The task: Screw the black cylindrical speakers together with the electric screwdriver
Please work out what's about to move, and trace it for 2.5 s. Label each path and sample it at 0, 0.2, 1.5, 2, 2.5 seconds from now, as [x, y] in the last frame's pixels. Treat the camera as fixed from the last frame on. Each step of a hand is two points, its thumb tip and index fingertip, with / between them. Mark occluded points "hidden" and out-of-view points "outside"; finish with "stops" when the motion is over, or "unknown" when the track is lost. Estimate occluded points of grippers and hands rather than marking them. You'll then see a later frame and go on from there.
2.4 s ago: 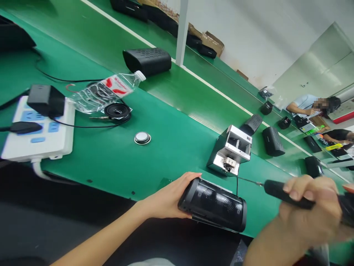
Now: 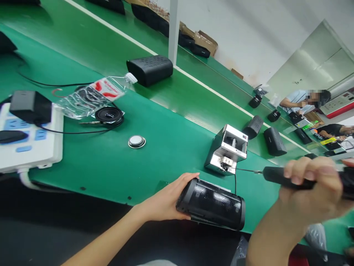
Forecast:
black electric screwdriver: hidden [302, 165] [332, 198] [316, 198] [303, 197]

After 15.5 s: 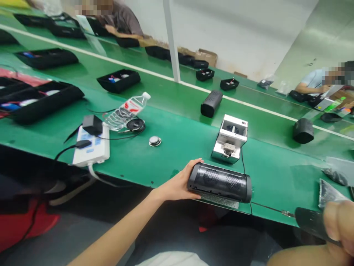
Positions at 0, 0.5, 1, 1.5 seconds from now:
black electric screwdriver: hidden [290, 214] [278, 208] [285, 208]
black cylindrical speaker: [220, 183] [240, 154] [254, 134] [264, 120]

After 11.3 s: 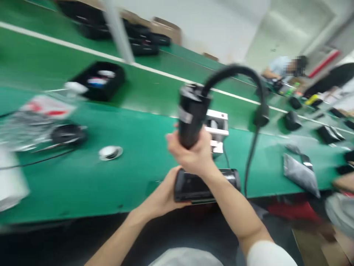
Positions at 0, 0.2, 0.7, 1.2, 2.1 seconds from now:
black electric screwdriver: [191, 122] [194, 122] [260, 122] [244, 115] [248, 127]
black cylindrical speaker: [207, 185] [207, 188] [214, 185] [214, 185] [217, 184]
left hand: [194, 199]/[190, 169] [191, 196]/[189, 172] [198, 205]/[192, 165] stops
right hand: [214, 140]/[227, 136] [224, 130]/[234, 131] [252, 103]/[267, 96] [232, 106]/[243, 99] [240, 108]/[256, 100]

